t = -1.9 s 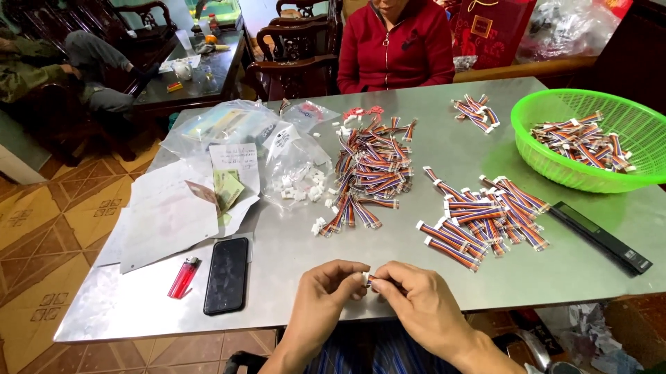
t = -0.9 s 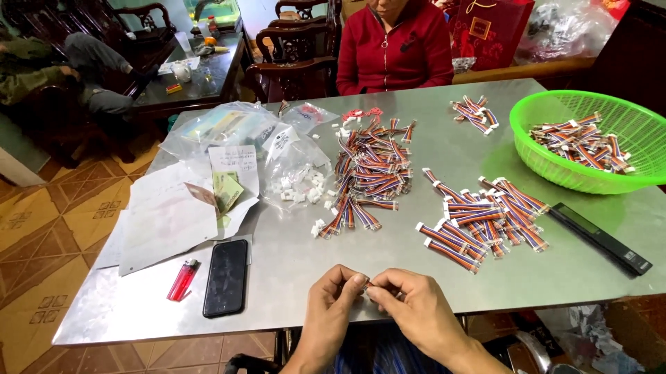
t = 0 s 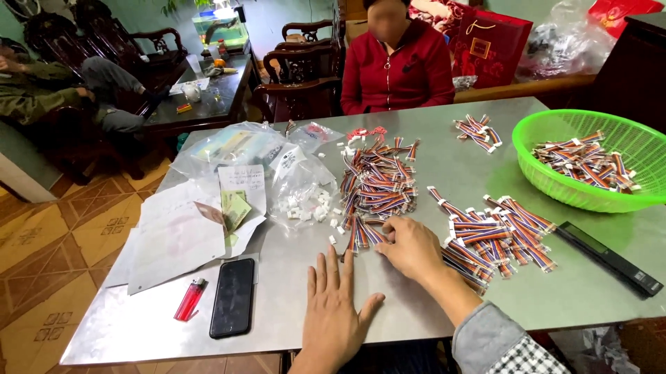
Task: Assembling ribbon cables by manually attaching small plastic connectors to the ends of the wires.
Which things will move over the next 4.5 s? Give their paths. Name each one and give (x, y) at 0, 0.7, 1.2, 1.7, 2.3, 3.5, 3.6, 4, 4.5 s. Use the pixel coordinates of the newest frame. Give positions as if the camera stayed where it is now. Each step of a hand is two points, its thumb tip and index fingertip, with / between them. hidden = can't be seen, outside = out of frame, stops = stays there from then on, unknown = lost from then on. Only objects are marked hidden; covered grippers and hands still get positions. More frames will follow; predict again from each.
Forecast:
striped ribbon cable: (379, 236) (384, 259) (380, 279) (384, 305) (393, 352) (382, 296) (381, 298) stops
small white plastic connector: hidden hidden hidden hidden hidden (357, 291) (363, 294) (369, 296) (373, 301)
left hand: (381, 293)/(349, 249) (371, 287)/(364, 270) (380, 302)/(366, 275) (386, 332)/(370, 286) (385, 317)/(379, 320) (359, 294)/(356, 281) (364, 297)/(366, 290) (366, 293)/(371, 288) (371, 297)/(375, 292)
right hand: (376, 247)/(384, 234) (386, 262)/(380, 263) (373, 300)/(375, 303) (376, 301)/(381, 309) (381, 328)/(391, 339) (383, 300)/(387, 310) (382, 300)/(381, 307) (382, 304)/(380, 312) (383, 304)/(387, 317)

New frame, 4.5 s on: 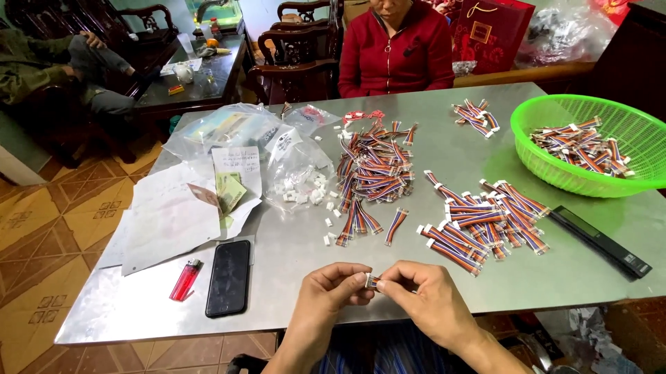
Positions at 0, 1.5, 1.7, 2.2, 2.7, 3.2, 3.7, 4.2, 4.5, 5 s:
left hand: (366, 277)/(371, 272) (373, 280)/(375, 275) (371, 280)/(372, 273) (372, 281)/(376, 275) (371, 281)/(374, 275) (365, 277)/(368, 273) (367, 278)/(370, 275) (372, 279)/(371, 294) (369, 278)/(369, 292) (366, 275)/(368, 290)
right hand: (379, 283)/(382, 296) (380, 281)/(382, 289) (374, 286)/(378, 294) (374, 282)/(379, 290) (376, 280)/(378, 287) (374, 286)/(375, 293) (372, 288)/(372, 297) (373, 291)/(370, 303) (373, 288)/(374, 298) (373, 291)/(379, 304)

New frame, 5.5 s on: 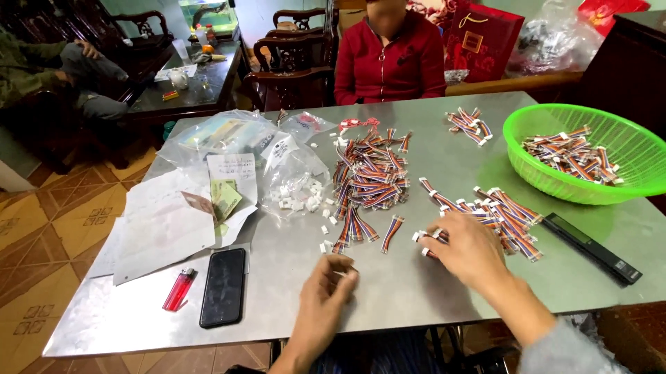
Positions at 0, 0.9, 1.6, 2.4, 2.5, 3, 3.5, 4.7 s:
striped ribbon cable: (434, 240) (443, 253) stops
striped ribbon cable: (391, 233) (374, 262) (377, 277) (378, 331) (382, 332) (371, 292) (386, 281) (376, 287)
small white plastic connector: hidden (324, 249) (324, 249) (324, 249) (324, 249) (324, 249) (323, 245) (367, 284)
left hand: (354, 275)/(353, 267) (372, 289)/(373, 297) (376, 306)/(372, 315) (374, 300)/(370, 307) (377, 301)/(372, 306) (366, 282)/(366, 294) (324, 247)/(323, 247) (362, 280)/(372, 274)
right hand: (422, 238)/(429, 237) (373, 273)/(368, 267) (369, 295)/(367, 300) (364, 309)/(378, 324) (372, 312)/(386, 325) (372, 294)/(370, 304) (386, 284)/(385, 292) (380, 287)/(377, 301)

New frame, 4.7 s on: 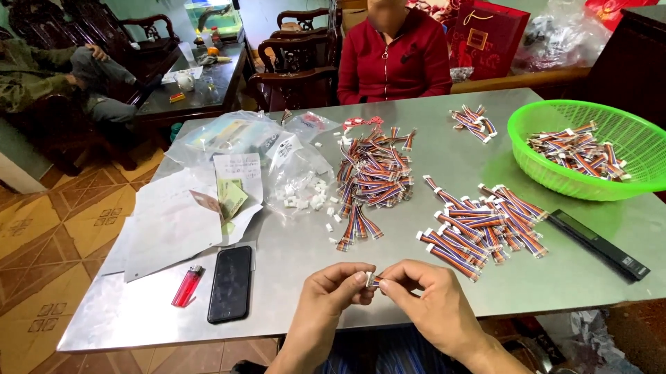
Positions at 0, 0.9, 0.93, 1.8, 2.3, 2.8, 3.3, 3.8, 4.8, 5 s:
striped ribbon cable: (379, 282) (381, 288) (380, 287) (379, 285) (376, 288) (372, 288) (421, 253) stops
striped ribbon cable: hidden hidden hidden hidden hidden hidden hidden (374, 225) (386, 262) (387, 268)
small white plastic connector: (369, 278) (372, 287) (371, 286) (371, 282) (386, 269) (398, 258) (408, 249) (408, 244) (406, 232) (406, 232)
left hand: (365, 275)/(375, 270) (371, 286)/(376, 281) (370, 286)/(376, 280) (369, 281)/(376, 278) (371, 283)/(375, 295) (364, 278)/(366, 292) (360, 268)/(349, 240) (381, 280)/(365, 248) (384, 288)/(383, 294) (383, 296)/(379, 306)
right hand: (383, 282)/(380, 295) (377, 288)/(380, 300) (377, 289)/(381, 301) (380, 288)/(374, 297) (375, 294)/(375, 306) (370, 294)/(372, 305) (408, 257)/(415, 256) (378, 232)/(379, 228) (377, 282)/(379, 288) (375, 290)/(379, 297)

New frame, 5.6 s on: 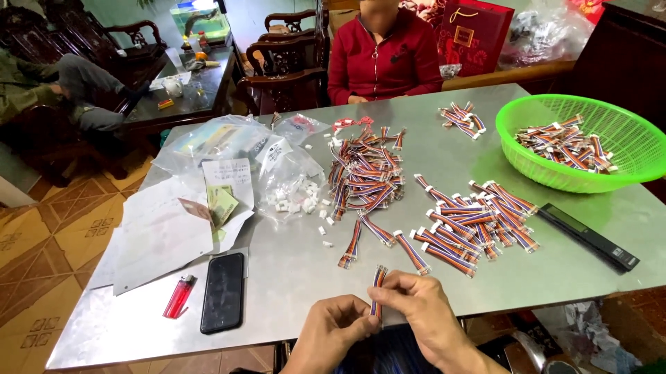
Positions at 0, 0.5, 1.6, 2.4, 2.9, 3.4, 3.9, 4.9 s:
striped ribbon cable: (377, 291) (375, 327) (369, 288) (383, 280) (378, 284) (372, 285) (375, 290) (377, 294)
small white plastic connector: (327, 244) (327, 244) (327, 244) (325, 242) (356, 279) (362, 283) (366, 289) (367, 293)
left hand: (377, 317)/(374, 325) (372, 297)/(370, 299) (362, 282)/(361, 292) (328, 245)/(330, 244) (357, 279)/(353, 264) (359, 276)/(367, 271) (363, 280)/(368, 281) (363, 294)/(370, 285)
right hand: (369, 291)/(376, 300) (365, 307)/(371, 318) (368, 293)/(367, 300) (382, 285)/(386, 294) (379, 286)/(378, 294) (374, 289)/(374, 300) (377, 291)/(376, 301) (377, 297)/(379, 309)

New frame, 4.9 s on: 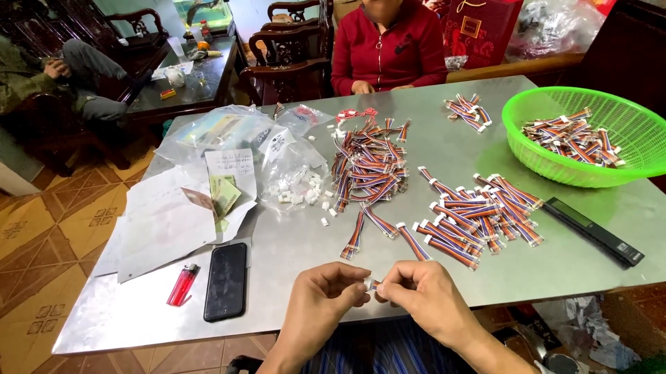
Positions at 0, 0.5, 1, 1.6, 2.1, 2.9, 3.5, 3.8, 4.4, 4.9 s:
striped ribbon cable: (413, 242) (413, 242) (413, 242) (413, 242) (413, 242) (413, 242) (413, 242) (423, 230) hidden hidden
striped ribbon cable: (379, 285) (376, 284) (375, 283) (374, 283) (372, 284) (371, 283) (395, 269) (433, 239) (452, 238) (452, 238)
small white plastic connector: (368, 284) (367, 283) (367, 282) (365, 282) (366, 281) (376, 273) (382, 267) (419, 235) (428, 227) (428, 227)
left hand: (364, 285)/(371, 276) (367, 283)/(370, 277) (361, 283)/(372, 276) (361, 285)/(370, 278) (363, 274)/(367, 288) (361, 273)/(363, 289) (374, 262)/(365, 259) (351, 237)/(350, 236) (343, 250)/(344, 230) (356, 264)/(340, 241)
right hand: (379, 288)/(380, 300) (372, 283)/(373, 293) (374, 287)/(374, 295) (371, 284)/(370, 291) (370, 288)/(369, 300) (366, 289)/(374, 302) (384, 269)/(389, 283) (426, 242)/(426, 242) (370, 269)/(361, 251) (360, 258)/(361, 258)

